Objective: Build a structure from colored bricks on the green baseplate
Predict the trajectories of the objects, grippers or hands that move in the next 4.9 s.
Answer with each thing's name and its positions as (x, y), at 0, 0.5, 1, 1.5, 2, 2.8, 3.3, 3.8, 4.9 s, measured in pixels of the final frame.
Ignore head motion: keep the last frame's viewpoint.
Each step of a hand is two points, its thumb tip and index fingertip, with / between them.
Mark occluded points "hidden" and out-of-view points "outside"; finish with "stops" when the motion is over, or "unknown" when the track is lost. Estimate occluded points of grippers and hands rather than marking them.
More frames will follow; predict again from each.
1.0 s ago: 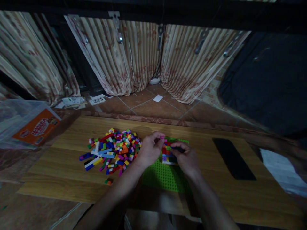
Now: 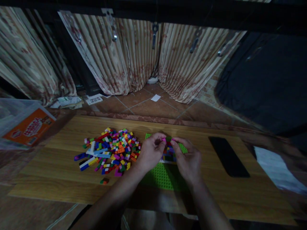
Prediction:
pink brick: (171, 139) (169, 144) (168, 144) (172, 144) (168, 151) hidden hidden hidden hidden
magenta brick: (164, 139) (163, 144) (165, 144) (161, 144) (158, 143) (161, 147) (164, 148) (164, 146) hidden
left hand: (166, 142)/(168, 139) (163, 143)/(170, 144) (168, 146)/(169, 147) (158, 142)/(161, 142) (158, 144)/(161, 144) (161, 148)/(164, 147) (163, 147)/(165, 147) (165, 144)/(164, 146) (162, 146)/(162, 141)
right hand: (174, 142)/(171, 141) (170, 145)/(171, 145) (168, 149)/(166, 145) (174, 146)/(173, 145) (169, 150)/(169, 149) (170, 149)/(169, 146) (173, 146)/(171, 144) (166, 148)/(164, 145) (170, 145)/(168, 142)

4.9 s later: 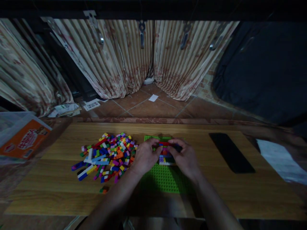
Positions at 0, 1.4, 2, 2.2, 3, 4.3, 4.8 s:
small red brick: hidden hidden (156, 144) (162, 142) (166, 145) hidden hidden
small purple brick: hidden hidden hidden (165, 142) (167, 143) (164, 152) (164, 150)
left hand: (161, 148)/(161, 143) (127, 148)/(135, 145) (155, 146)/(161, 145) (162, 145)/(167, 144) (164, 146)/(167, 146) (155, 147)/(158, 147) (154, 148)/(159, 147)
right hand: (169, 146)/(167, 143) (171, 144)/(171, 142) (163, 147)/(160, 141) (165, 145)/(163, 141) (167, 146)/(165, 143) (165, 152)/(163, 150) (166, 151)/(164, 150)

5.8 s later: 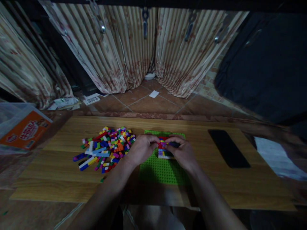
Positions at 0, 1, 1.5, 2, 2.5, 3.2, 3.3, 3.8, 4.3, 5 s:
small lilac brick: hidden hidden hidden hidden hidden hidden hidden hidden (155, 140) (170, 140)
left hand: (157, 145)/(161, 145) (160, 147)/(162, 139) (159, 146)/(161, 135) (158, 146)/(160, 133) (159, 148)/(160, 133) (131, 132)/(136, 128) (122, 133)/(126, 132) (126, 133)/(127, 138) (154, 141)/(153, 146) (154, 145)/(154, 146)
right hand: (165, 145)/(165, 143) (166, 145)/(165, 143) (166, 144)/(165, 143) (161, 140)/(160, 139) (160, 142)/(159, 141) (161, 143)/(160, 140) (160, 142)/(160, 140) (160, 140)/(160, 140) (154, 143)/(151, 139) (171, 141)/(168, 138)

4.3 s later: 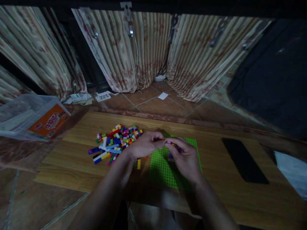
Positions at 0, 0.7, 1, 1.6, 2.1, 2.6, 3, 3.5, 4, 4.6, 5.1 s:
small lilac brick: (168, 142) (182, 144) (189, 144) (190, 153) hidden hidden hidden hidden hidden hidden hidden
small yellow brick: (165, 142) (165, 144) (165, 144) (167, 144) (166, 142) (165, 142) (168, 144) (174, 147) (171, 151) (172, 149) hidden
left hand: (167, 143)/(165, 147) (165, 147)/(164, 148) (165, 146)/(165, 148) (166, 145)/(166, 148) (165, 144)/(165, 145) (164, 144)/(165, 145) (168, 144)/(169, 147) (175, 148)/(174, 150) (173, 149)/(170, 153) (172, 150)/(170, 152) (173, 150)/(170, 151)
right hand: (167, 145)/(164, 141) (183, 144)/(180, 141) (190, 143)/(189, 140) (190, 151)/(191, 154) (195, 148)/(193, 150) (190, 149)/(190, 152) (190, 149)/(190, 156) (178, 152)/(175, 144) (172, 153)/(171, 150) (174, 153)/(173, 148) (176, 152)/(173, 146)

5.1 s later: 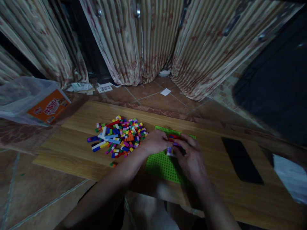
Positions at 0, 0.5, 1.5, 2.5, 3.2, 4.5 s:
dark green brick: hidden hidden hidden (172, 141) (188, 148) (186, 149)
left hand: (172, 144)/(169, 145) (170, 145)/(170, 146) (140, 140)/(143, 141) (173, 145)/(171, 146) (170, 136)/(168, 139) (175, 141)/(176, 140)
right hand: (175, 147)/(172, 141) (173, 147)/(171, 144) (174, 144)/(173, 143) (174, 145)/(170, 140) (191, 150)/(187, 149) (185, 148)/(186, 147)

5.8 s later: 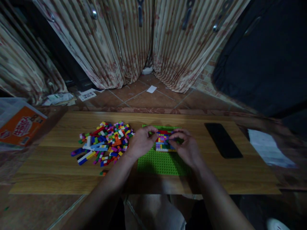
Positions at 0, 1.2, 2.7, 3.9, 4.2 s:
small green brick: hidden hidden (144, 134) (150, 125) (150, 125)
pale yellow brick: hidden hidden (145, 135) (164, 140) (161, 141)
left hand: (158, 135)/(159, 134) (129, 118)/(130, 118) (145, 137)/(146, 135) (151, 128)/(150, 127) (150, 129)/(150, 127)
right hand: (170, 140)/(169, 139) (173, 131)/(173, 131) (145, 137)/(145, 132) (164, 141)/(164, 140) (163, 141)/(163, 140)

